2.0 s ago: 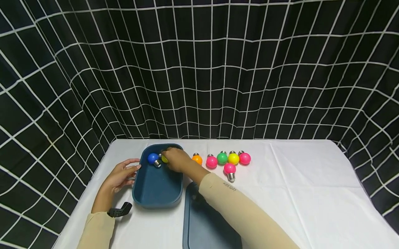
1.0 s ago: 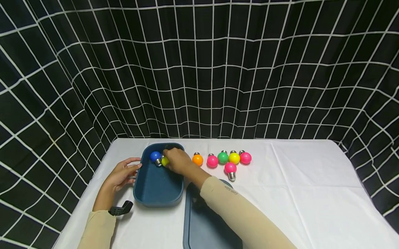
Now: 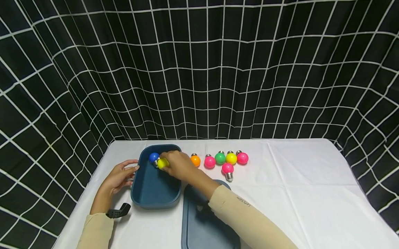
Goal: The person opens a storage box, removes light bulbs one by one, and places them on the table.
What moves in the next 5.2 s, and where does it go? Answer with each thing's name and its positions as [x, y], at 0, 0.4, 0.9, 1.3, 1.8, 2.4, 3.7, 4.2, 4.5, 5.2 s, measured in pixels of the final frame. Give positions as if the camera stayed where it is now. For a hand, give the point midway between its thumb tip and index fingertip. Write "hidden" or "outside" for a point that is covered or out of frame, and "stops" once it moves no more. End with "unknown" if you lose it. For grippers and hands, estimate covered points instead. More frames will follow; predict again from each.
yellow light bulb: [162, 164] [164, 164] [168, 168] [177, 169] [188, 168] [198, 163] [218, 160] [229, 161] [235, 162] [240, 168]
right hand: [173, 159] [175, 160] [179, 164] [187, 165] [197, 165] [207, 160] [226, 157] [236, 157] [242, 159] [248, 164]

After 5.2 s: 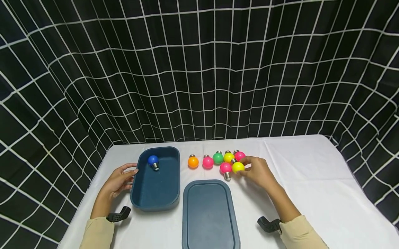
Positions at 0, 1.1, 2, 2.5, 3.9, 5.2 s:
right hand: [245, 163] [243, 166] [242, 161] [229, 165] [170, 160] [163, 157]

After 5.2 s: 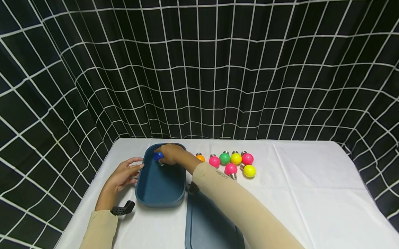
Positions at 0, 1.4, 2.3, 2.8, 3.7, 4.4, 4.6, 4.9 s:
blue light bulb: [158, 157] [160, 162] [169, 158] [179, 166] [210, 168] [237, 168] [244, 166] [252, 164]
right hand: [170, 154] [171, 157] [180, 154] [189, 161] [219, 164] [244, 164] [250, 162] [258, 160]

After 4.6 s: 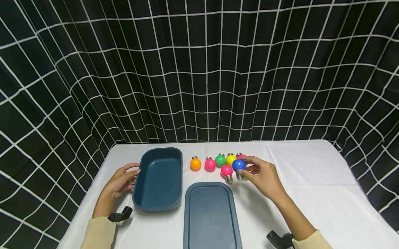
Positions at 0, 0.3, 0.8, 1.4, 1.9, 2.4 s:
blue light bulb: [239, 167] [247, 165] [253, 163] [254, 168] [252, 170] [252, 171]
right hand: [244, 162] [252, 160] [258, 158] [259, 161] [257, 163] [257, 164]

